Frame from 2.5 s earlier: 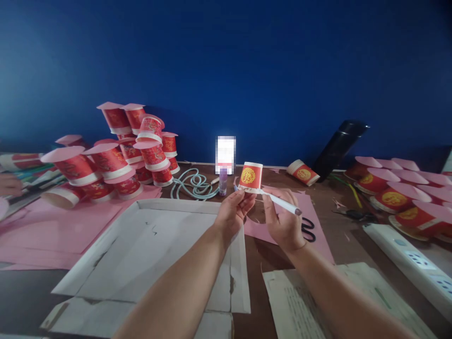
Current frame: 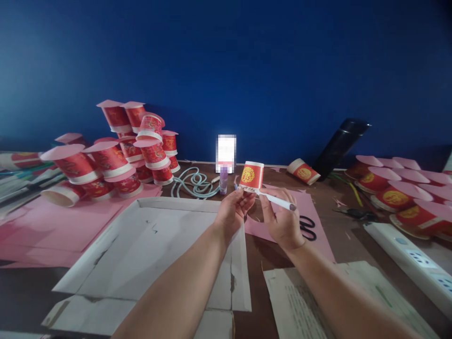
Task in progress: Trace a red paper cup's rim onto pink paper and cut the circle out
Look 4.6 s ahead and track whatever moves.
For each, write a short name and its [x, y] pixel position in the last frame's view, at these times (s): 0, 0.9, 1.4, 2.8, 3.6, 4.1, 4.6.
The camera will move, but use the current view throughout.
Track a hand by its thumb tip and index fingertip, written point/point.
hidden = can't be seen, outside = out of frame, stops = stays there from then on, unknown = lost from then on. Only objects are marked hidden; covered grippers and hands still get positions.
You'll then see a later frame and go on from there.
white marker pen: [278, 200] [279, 200] [279, 200] [279, 200] [283, 200] [285, 194] [282, 197]
right hand: [263, 197]/[260, 191] [264, 196]/[261, 191] [264, 196]/[260, 191] [264, 197]/[261, 191] [265, 196]/[262, 191] [272, 190]/[269, 186] [265, 191]/[269, 189]

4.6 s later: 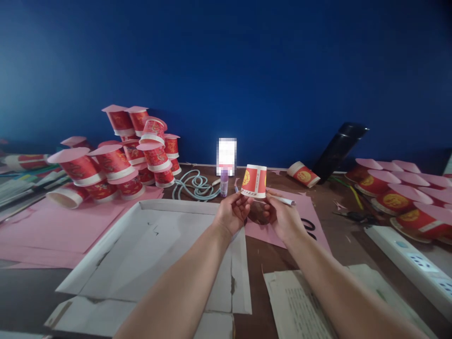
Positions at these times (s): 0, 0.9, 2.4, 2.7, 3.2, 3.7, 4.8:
white marker pen: [282, 200] [287, 200] [274, 204] stops
right hand: [265, 193]/[268, 191] [275, 194]/[275, 182] [262, 200]/[259, 193] stops

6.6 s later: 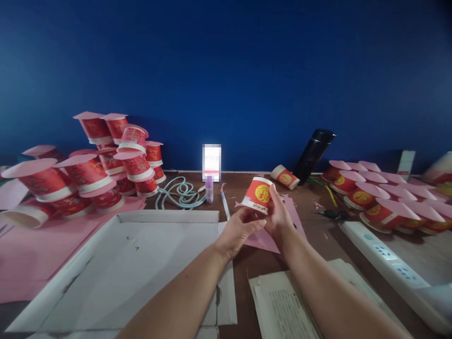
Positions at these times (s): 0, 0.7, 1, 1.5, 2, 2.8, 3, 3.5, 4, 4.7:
red paper cup with gold emblem: [258, 195] [254, 196] [250, 198] [242, 196] [255, 197] [242, 202] [237, 203] stops
white marker pen: hidden hidden hidden hidden hidden [278, 195] [271, 206] [267, 212] stops
left hand: [268, 221]/[265, 210] [243, 201]/[255, 197] [263, 217]/[262, 201] [248, 203]/[253, 203] [254, 205]/[260, 202] [235, 199]/[243, 198] [233, 200]/[233, 193] [238, 203]/[235, 194] [239, 203]/[235, 193] [242, 204]/[238, 192]
right hand: [271, 184]/[260, 186] [267, 186]/[255, 187] [265, 188]/[258, 187] [261, 189]/[256, 187] [269, 187]/[259, 185] [268, 190]/[270, 181] [260, 201]/[258, 189] [253, 204]/[252, 199] stops

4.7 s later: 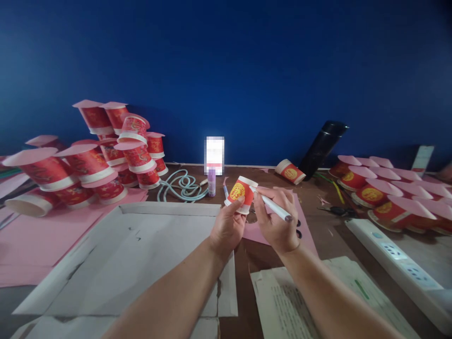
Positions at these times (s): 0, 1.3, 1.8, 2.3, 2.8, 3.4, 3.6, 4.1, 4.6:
white marker pen: [272, 204] [271, 204] [271, 205] [270, 206] [269, 207] [282, 206] [279, 205] stops

